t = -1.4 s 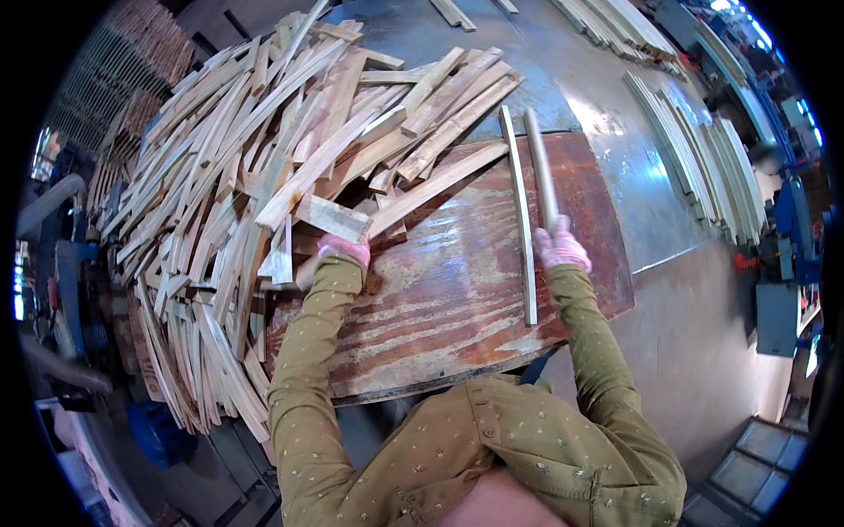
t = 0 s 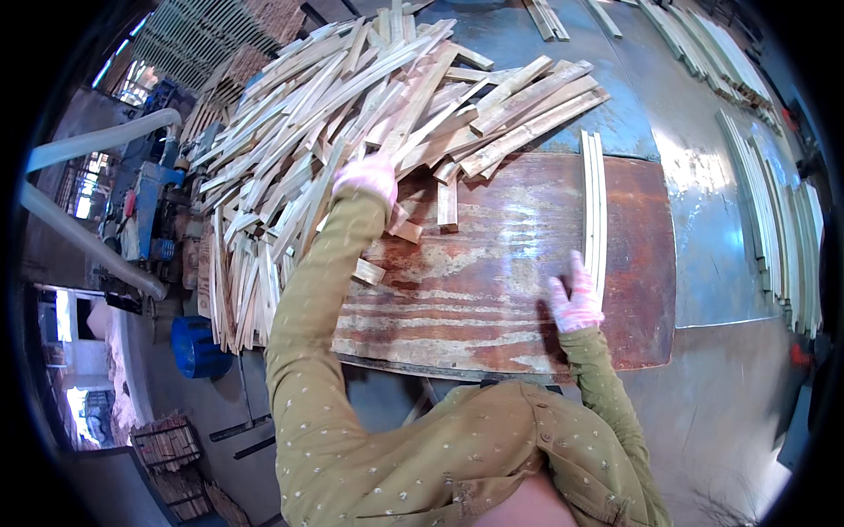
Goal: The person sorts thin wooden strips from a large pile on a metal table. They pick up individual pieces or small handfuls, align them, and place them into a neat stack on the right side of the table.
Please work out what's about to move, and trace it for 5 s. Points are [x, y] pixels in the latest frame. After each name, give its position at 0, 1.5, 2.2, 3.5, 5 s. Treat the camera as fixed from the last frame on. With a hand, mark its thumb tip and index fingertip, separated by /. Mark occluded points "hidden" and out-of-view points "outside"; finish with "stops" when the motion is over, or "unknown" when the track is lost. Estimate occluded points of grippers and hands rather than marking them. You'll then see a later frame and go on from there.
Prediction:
bundle of pale wooden strips: [595, 221] [597, 237] [598, 272] [666, 245] [623, 260]
pale flat wooden strip: [411, 116] [636, 267] [636, 267] [636, 267] [717, 222]
wide wooden strip: hidden [286, 248] [290, 282] [533, 265] [712, 223]
left hand: [379, 178]/[371, 168] [298, 243]/[293, 226] [336, 262]/[331, 248] [533, 253]/[535, 249] [320, 190]/[329, 189]
right hand: [547, 283]/[570, 254] [569, 288]/[609, 256] [615, 287]/[581, 280] [654, 272]/[679, 259] [689, 286]/[712, 271]

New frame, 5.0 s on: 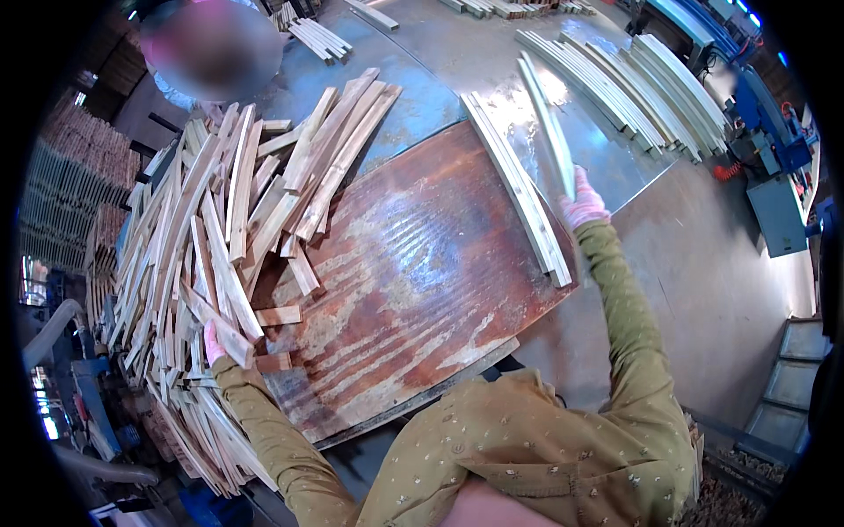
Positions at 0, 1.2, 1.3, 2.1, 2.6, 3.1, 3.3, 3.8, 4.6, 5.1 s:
pale flat wooden strip: [554, 132] [557, 171] stops
wide wooden strip: [550, 136] [551, 178] [551, 178] [551, 178] [551, 178] [551, 178] [551, 178] hidden hidden hidden
knotted wooden strip: hidden [421, 248] [425, 257] [405, 242] [414, 233] [422, 266] [438, 254] [507, 264] [512, 207] [512, 207]
reddish wooden strip: hidden [323, 138] [318, 145] [419, 254] [412, 260] [400, 287] stops
light wooden strip: hidden [332, 160] [332, 160] [332, 160] [367, 216] [368, 251] [371, 245] [371, 245] [373, 272] [507, 251]
left hand: [215, 315]/[223, 310] [340, 205]/[315, 188] [324, 179]/[293, 157] [339, 248]/[322, 230] [383, 300]/[376, 288] [389, 332]/[392, 335] [391, 336]/[359, 320] [407, 338]/[404, 310] [380, 322]/[395, 306] [398, 316]/[389, 282]
right hand: [564, 204]/[580, 175] [442, 301]/[440, 287] [447, 308]/[444, 294] [428, 294]/[424, 290] [418, 299]/[441, 271] [440, 287]/[440, 273] [449, 295]/[452, 275] [501, 275]/[484, 242] [499, 226]/[509, 204] [512, 253]/[509, 226]

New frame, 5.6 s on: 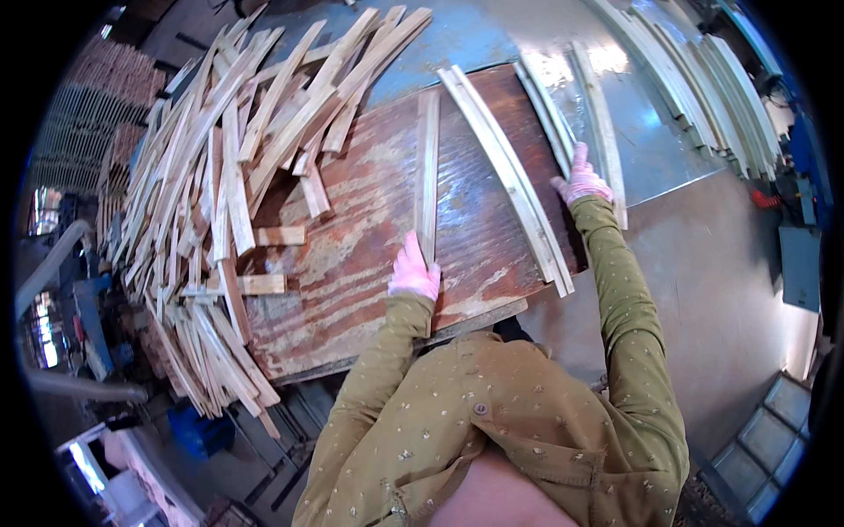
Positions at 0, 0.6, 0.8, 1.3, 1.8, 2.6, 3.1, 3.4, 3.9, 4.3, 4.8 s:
reddish wooden strip: [426, 198] [418, 204] [435, 196] [486, 168] [491, 176] [491, 176] [491, 176] [491, 176] [491, 176] [491, 176] hidden
light wooden strip: [567, 142] [570, 165] stops
wide yellowish wooden strip: [274, 92] [274, 92] [274, 92] [274, 92] [264, 92] [450, 144] [488, 136] [400, 181] [414, 205] [424, 193] [521, 148]
tan wooden strip: hidden hidden hidden hidden hidden hidden [369, 116] [397, 196] [448, 186] [430, 200] [448, 180]
pinkish wooden strip: hidden hidden hidden hidden hidden hidden [351, 120] [374, 197] [393, 221] [389, 205] [389, 205]
left hand: [438, 269]/[411, 235] [409, 219]/[430, 217] [449, 217]/[433, 222] [367, 168]/[357, 152] [270, 173]/[260, 164] [363, 128]/[334, 109] [346, 174]/[356, 170] [408, 271]/[416, 266] [398, 280]/[407, 275] [421, 281]/[403, 262] [483, 273]/[475, 272]
right hand: [562, 176]/[587, 148] [536, 177]/[567, 142] [507, 203]/[532, 163] [499, 216]/[529, 173] [456, 228]/[471, 186] [469, 245]/[457, 223] [493, 233]/[491, 221] [410, 242]/[426, 210] [443, 229]/[435, 226] [439, 244]/[446, 227] [514, 228]/[515, 211]

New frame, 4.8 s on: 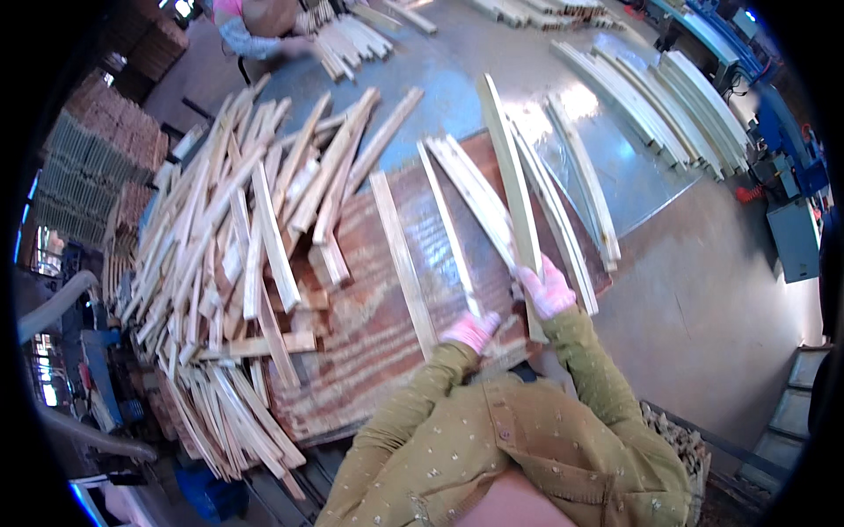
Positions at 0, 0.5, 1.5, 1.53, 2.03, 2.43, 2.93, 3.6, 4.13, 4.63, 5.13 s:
wide yellowish wooden strip: [516, 200] [449, 217] [613, 157] [619, 157] [584, 167] [586, 179] stops
tan wooden strip: [452, 240] [476, 243] stops
pinkish wooden strip: [404, 266] [394, 264] [400, 274] [403, 274] [411, 283] [339, 304] [233, 458] [281, 508] [246, 467] [243, 469] hidden
left hand: [494, 320]/[487, 320] [428, 319]/[397, 309] [440, 318]/[396, 304] [438, 318]/[395, 306] [428, 302]/[421, 304] [399, 342]/[389, 332] [306, 461]/[295, 439] [293, 496]/[298, 496] [258, 456]/[265, 462] [342, 491]/[345, 491] [436, 455]/[429, 461]
right hand: [518, 272]/[517, 258] [475, 301]/[477, 289] [626, 226]/[634, 217] [638, 218]/[646, 212] [592, 161]/[593, 144] [445, 392]/[420, 342] [322, 473]/[324, 472] [331, 485]/[329, 477] [360, 474]/[367, 467] [388, 459]/[389, 446] [480, 390]/[477, 382]

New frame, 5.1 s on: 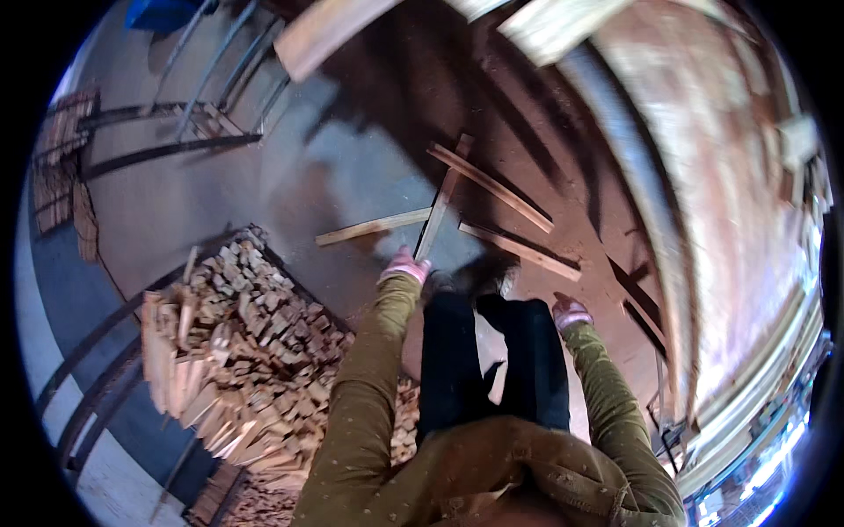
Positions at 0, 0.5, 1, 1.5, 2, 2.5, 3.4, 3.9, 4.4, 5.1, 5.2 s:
yellowish wooden slat: [374, 227] [374, 227] [399, 220] [401, 342] outside hidden hidden hidden hidden hidden hidden
pale wooden slat: [444, 198] [433, 192] [412, 208] [436, 295] [227, 406] hidden hidden hidden hidden hidden hidden
brown wooden slat: [520, 250] [506, 240] [483, 190] [438, 313] [218, 470] hidden hidden hidden hidden hidden hidden
brown wooden slat: [492, 186] [492, 186] [473, 187] [440, 315] [227, 468] hidden hidden hidden hidden hidden hidden
whitish wooden strip: hidden hidden hidden hidden hidden hidden hidden hidden [813, 323] [771, 296] [771, 301]
left hand: [426, 260]/[401, 247] [397, 247]/[391, 231] [387, 271]/[376, 260] [464, 334]/[468, 322] [385, 476]/[364, 458] [310, 472]/[308, 463] [675, 101]/[681, 22] unknown
right hand: [555, 305]/[556, 294] [514, 252]/[524, 241] [492, 212]/[507, 179] [431, 320]/[436, 297] [309, 503]/[275, 459] [297, 454]/[287, 435] [772, 267]/[774, 251] unknown

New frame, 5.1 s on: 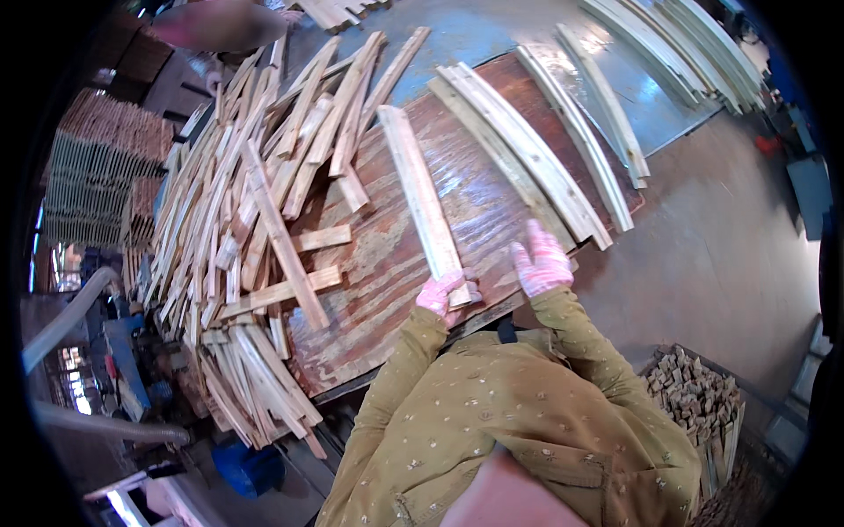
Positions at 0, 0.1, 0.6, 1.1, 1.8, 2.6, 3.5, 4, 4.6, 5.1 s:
tan wooden strip: [505, 162] [502, 163] [462, 174] [503, 142] [496, 160] hidden hidden hidden hidden hidden
whitish wooden strip: [425, 204] [430, 200] [450, 178] [485, 158] stops
pale wooden strip: [418, 208] [420, 204] [441, 180] [477, 163] stops
long pinkish wooden strip: [281, 237] [281, 237] [281, 237] [281, 237] [284, 232] [473, 159] [472, 171] [473, 175] stops
tan flat wooden strip: hidden hidden hidden hidden [297, 105] [301, 103] [354, 193] [429, 140] [608, 85] [600, 68]
light brown wooden strip: hidden hidden hidden hidden hidden [344, 101] [344, 101] [344, 101] [348, 88] [359, 116]
left hand: [457, 275]/[464, 269] [459, 272]/[465, 268] [490, 246]/[496, 249] [534, 234]/[511, 231] [298, 251]/[269, 236] [313, 150]/[289, 147] [376, 286]/[392, 281] [436, 280]/[444, 262] [354, 150]/[316, 124] [349, 153]/[322, 152]
right hand: [514, 250]/[534, 221] [536, 257]/[565, 225] [501, 263]/[502, 248] [544, 209]/[565, 168] [486, 244]/[505, 203] [511, 207]/[523, 169] [480, 208]/[497, 184] [448, 197]/[470, 164] [635, 121]/[638, 104] [489, 176]/[485, 157]

